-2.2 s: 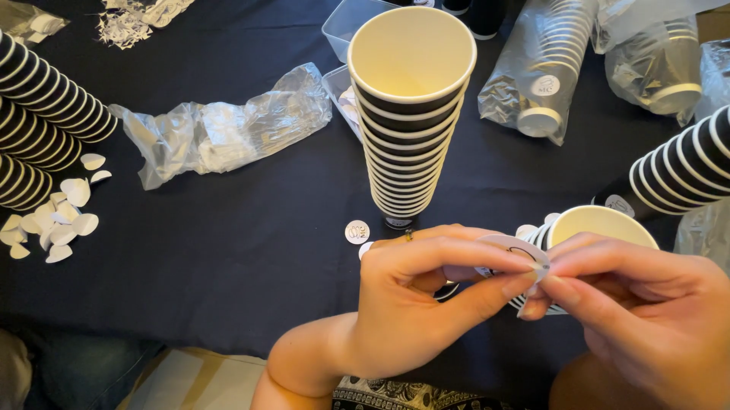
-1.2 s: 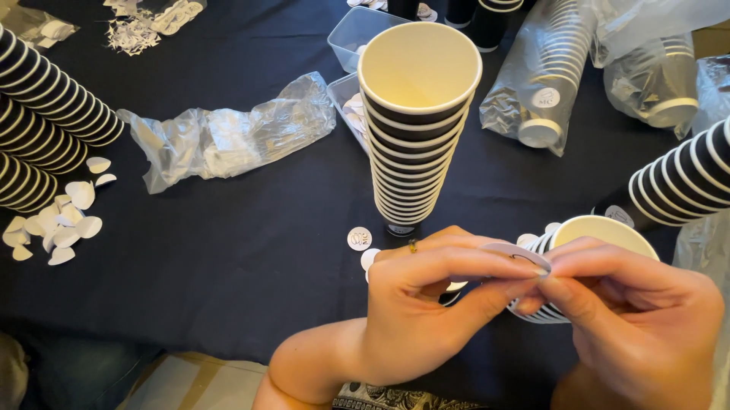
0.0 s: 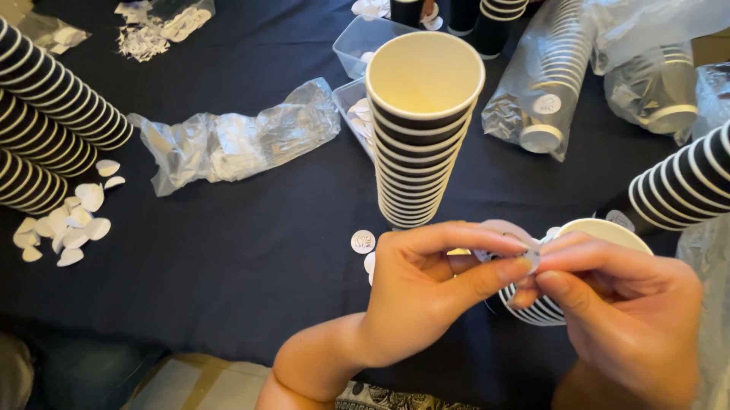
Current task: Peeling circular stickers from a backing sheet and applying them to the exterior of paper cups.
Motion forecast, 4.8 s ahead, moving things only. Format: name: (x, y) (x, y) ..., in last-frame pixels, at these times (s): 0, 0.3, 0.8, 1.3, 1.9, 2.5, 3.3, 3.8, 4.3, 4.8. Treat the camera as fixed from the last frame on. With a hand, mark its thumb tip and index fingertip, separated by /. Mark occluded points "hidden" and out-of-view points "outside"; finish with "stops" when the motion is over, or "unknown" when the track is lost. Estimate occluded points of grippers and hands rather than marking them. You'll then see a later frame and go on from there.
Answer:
round white logo sticker: (511, 241) (513, 243) (517, 246) (518, 245) (516, 245) (527, 233) (579, 286) (497, 202) (551, 248) (606, 329)
left hand: (519, 276)/(519, 253) (519, 278)/(520, 255) (523, 281)/(524, 255) (521, 280)/(524, 255) (523, 279)/(524, 256) (531, 269)/(539, 245) (543, 308)/(561, 283) (477, 223)/(475, 211) (526, 303)/(533, 268) (559, 354)/(575, 351)
right hand: (541, 277)/(533, 263) (543, 281)/(537, 265) (549, 282)/(536, 272) (552, 281)/(537, 268) (546, 277)/(536, 262) (556, 266)/(561, 259) (577, 302)/(582, 297) unknown

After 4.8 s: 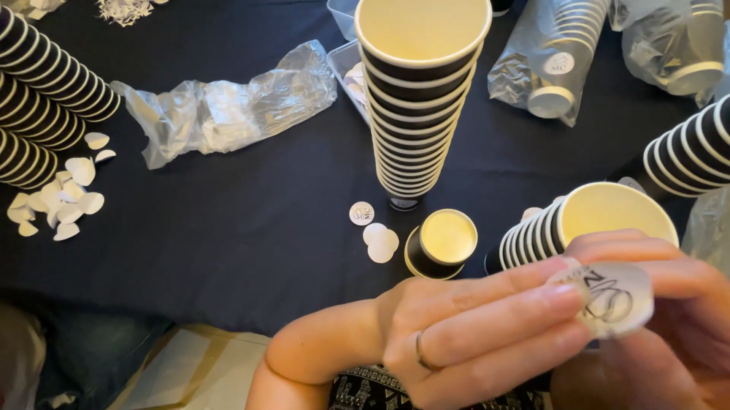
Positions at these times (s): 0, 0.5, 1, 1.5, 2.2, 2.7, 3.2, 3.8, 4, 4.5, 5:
round white logo sticker: (608, 298) (566, 263) (467, 226) outside (574, 333) (497, 391) (483, 408) (478, 386) (475, 362) (488, 337) (501, 377)
black paper cup: (444, 243) (444, 243) (450, 273) (502, 329) (426, 325) (467, 356) (465, 379) (465, 366) (468, 355) (479, 331) (495, 343)
left hand: (557, 324)/(574, 321) (464, 289)/(392, 233) (428, 264)/(426, 231) (444, 294)/(426, 225) (441, 368)/(427, 302) (440, 342)/(456, 304) (449, 400)/(456, 311) (468, 397)/(465, 310) (455, 373)/(465, 299) (451, 309)/(469, 273) (465, 369)/(458, 286)
right hand: (639, 345)/(608, 284) (544, 303)/(568, 268) (419, 293)/(470, 235) (472, 344)/(589, 388) (554, 375)/(579, 342) (516, 385)/(517, 383) (491, 397)/(502, 395) (480, 373)/(505, 372) (471, 356)/(505, 334) (519, 307)/(532, 322) (490, 379)/(538, 293)

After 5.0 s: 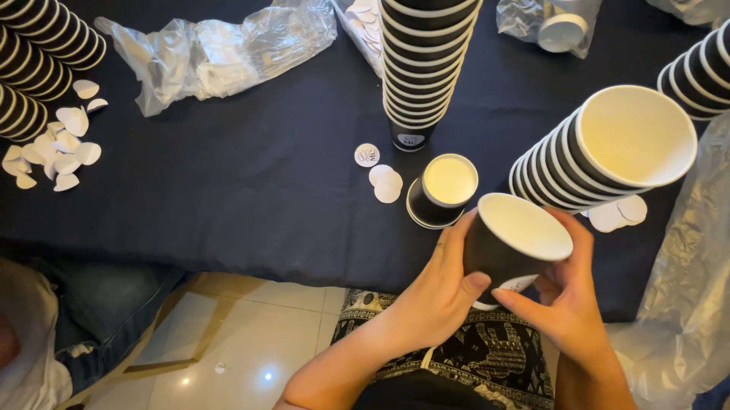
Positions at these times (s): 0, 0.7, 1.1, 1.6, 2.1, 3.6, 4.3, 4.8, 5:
round white logo sticker: (517, 284) (473, 220) (451, 188) stops
black paper cup: (513, 248) (474, 211) (465, 155) stops
black paper cup: (444, 188) (372, 194) (382, 227) (471, 269) (540, 273) (477, 214) stops
short stack of black paper cups: hidden (414, 211) (415, 240) (423, 260) (385, 213) (395, 221) stops
round white logo sticker: (366, 155) (366, 155) (366, 155) (366, 155) (366, 155) (484, 289) (499, 259) (494, 263) (495, 263)
left hand: (483, 273)/(472, 207) (411, 218)/(354, 178) (411, 258)/(362, 203) (458, 276)/(445, 225) (404, 243)/(368, 193) (482, 302)/(474, 252) (499, 277)/(505, 254) (503, 284)/(497, 261) (502, 284)/(496, 262)
right hand: (501, 297)/(551, 216) (454, 245)/(503, 202) (454, 254)/(493, 207) (448, 302)/(485, 238) (600, 297)/(587, 240) (514, 296)/(516, 279) (520, 283)/(520, 272) (521, 291)/(518, 280) (521, 291)/(518, 282)

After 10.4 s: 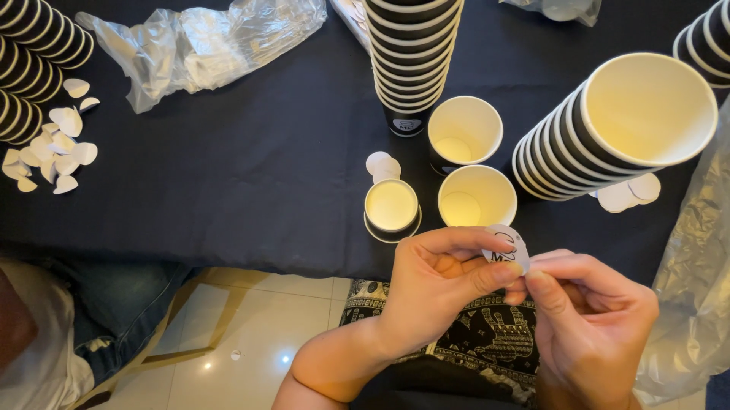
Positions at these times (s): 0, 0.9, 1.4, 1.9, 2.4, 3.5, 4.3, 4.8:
round white logo sticker: (504, 248) (501, 249) (500, 257) (493, 257) (493, 261) stops
left hand: (508, 275)/(506, 247) (506, 275)/(504, 248) (506, 279)/(504, 260) (506, 284)/(498, 269) (503, 287)/(506, 266) (500, 288)/(505, 264) (506, 289)/(509, 267) (505, 291)/(509, 269)
right hand: (530, 275)/(529, 275) (527, 275)/(526, 273) (535, 278)/(529, 269) (519, 287)/(514, 276) (520, 290)/(516, 279) (518, 289)/(515, 280) (522, 290)/(521, 285) (524, 293)/(522, 284)

